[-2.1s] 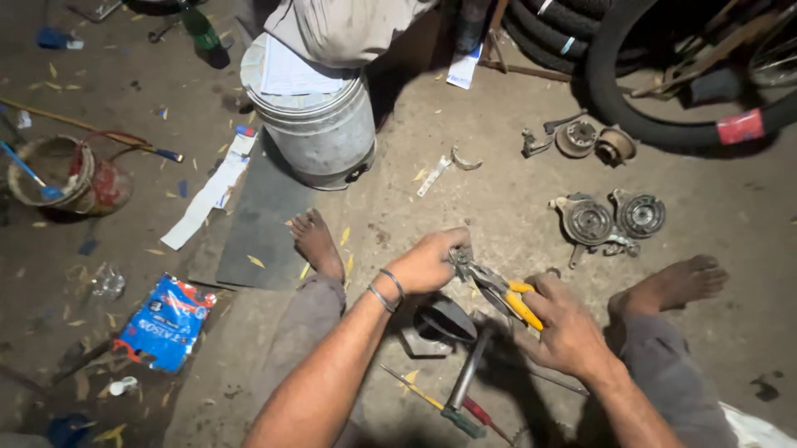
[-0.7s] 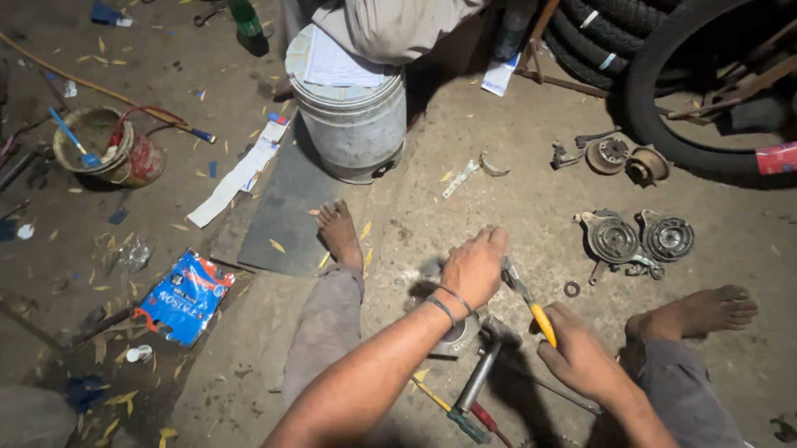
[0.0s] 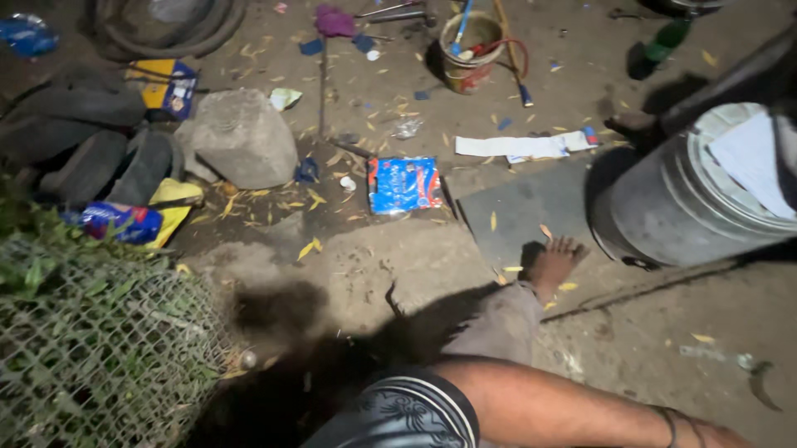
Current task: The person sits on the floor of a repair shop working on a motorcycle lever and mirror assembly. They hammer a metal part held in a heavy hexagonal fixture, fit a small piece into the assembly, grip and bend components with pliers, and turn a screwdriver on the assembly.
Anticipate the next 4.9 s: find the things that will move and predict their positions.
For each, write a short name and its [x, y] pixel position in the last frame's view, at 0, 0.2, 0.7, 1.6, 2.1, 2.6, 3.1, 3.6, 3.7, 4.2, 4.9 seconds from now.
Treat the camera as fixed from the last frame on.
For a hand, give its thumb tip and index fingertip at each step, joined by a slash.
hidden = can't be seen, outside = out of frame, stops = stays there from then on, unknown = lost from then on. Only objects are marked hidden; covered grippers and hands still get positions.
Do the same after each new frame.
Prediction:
motorcycle lever and mirror assembly: hidden hidden hidden [662, 447] outside outside outside outside outside outside outside

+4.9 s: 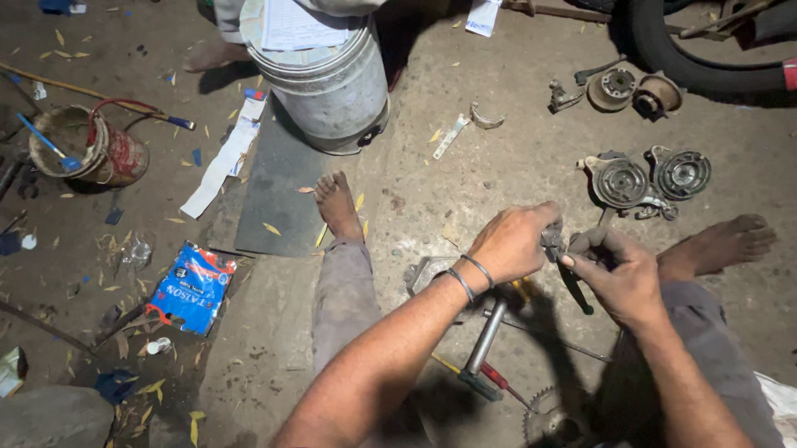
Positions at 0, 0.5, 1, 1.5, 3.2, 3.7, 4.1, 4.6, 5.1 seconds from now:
motorcycle lever and mirror assembly: [555, 251] [560, 255] [556, 258] [539, 270] [478, 242] [532, 243] [539, 201] [509, 176] [545, 202]
red-handled screwdriver: [503, 383] [503, 383] [503, 383] [503, 383] [503, 383] [524, 353] [540, 329] [569, 271] [509, 234]
left hand: [540, 241]/[548, 226] [546, 247]/[553, 232] [544, 251]/[549, 236] [531, 261]/[530, 245] [490, 239]/[485, 230] [514, 175]/[530, 190] [469, 139]/[496, 156] [426, 139]/[452, 150] [462, 149]/[492, 157]
right hand: [565, 259]/[573, 251] [573, 260]/[579, 256] [567, 263]/[573, 252] [547, 272]/[555, 261] [536, 306]/[539, 299] [483, 375]/[487, 362] [523, 339]/[544, 329] [586, 289]/[575, 276] [527, 267]/[517, 271]

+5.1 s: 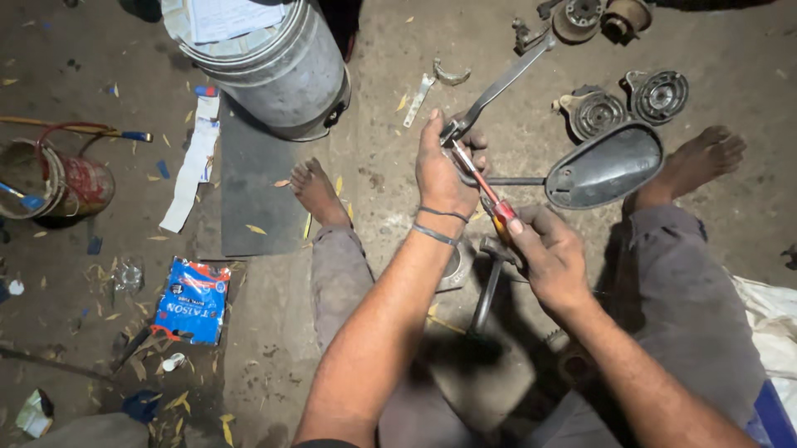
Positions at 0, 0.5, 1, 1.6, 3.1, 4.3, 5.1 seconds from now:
motorcycle lever and mirror assembly: [523, 156] [483, 188] [489, 229] [465, 220] [513, 235] [497, 208] [523, 163]
red-handled screwdriver: [491, 197] [516, 194] [547, 196] [403, 133] [555, 249] [574, 190] [597, 157]
left hand: [431, 114]/[464, 117] [468, 135]/[473, 150] [507, 160]/[501, 173] [422, 89]/[436, 95] [526, 250]/[522, 233] [462, 213]/[460, 213] [510, 178]/[504, 165]
right hand: [516, 224]/[506, 229] [531, 214]/[517, 203] [548, 196]/[532, 200] [465, 252]/[470, 268] [538, 256]/[545, 231] [539, 210]/[554, 196] [559, 176]/[566, 182]

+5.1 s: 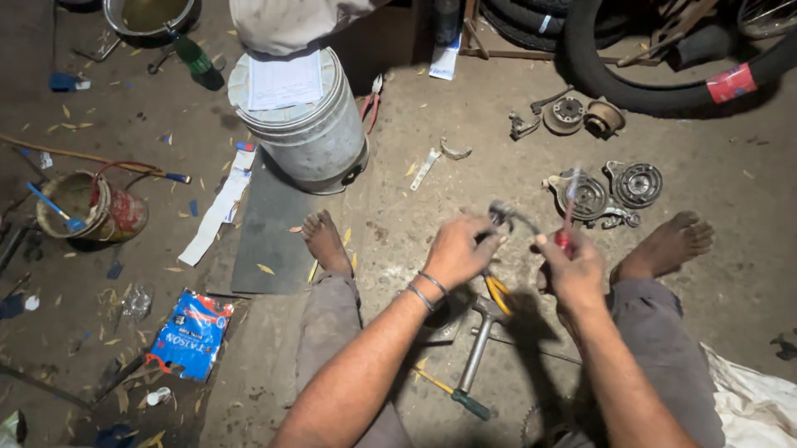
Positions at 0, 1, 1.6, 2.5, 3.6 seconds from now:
red-handled screwdriver: [565, 224] [522, 248] [530, 234] [485, 255] [503, 252]
left hand: [496, 239]/[492, 228] [480, 195]/[476, 197] [492, 181]/[496, 191] [436, 184]/[465, 187] [469, 182]/[478, 191]
right hand: [541, 242]/[548, 248] [501, 262]/[514, 260] [519, 264]/[527, 262] [497, 282]/[497, 258] [519, 275]/[518, 254]

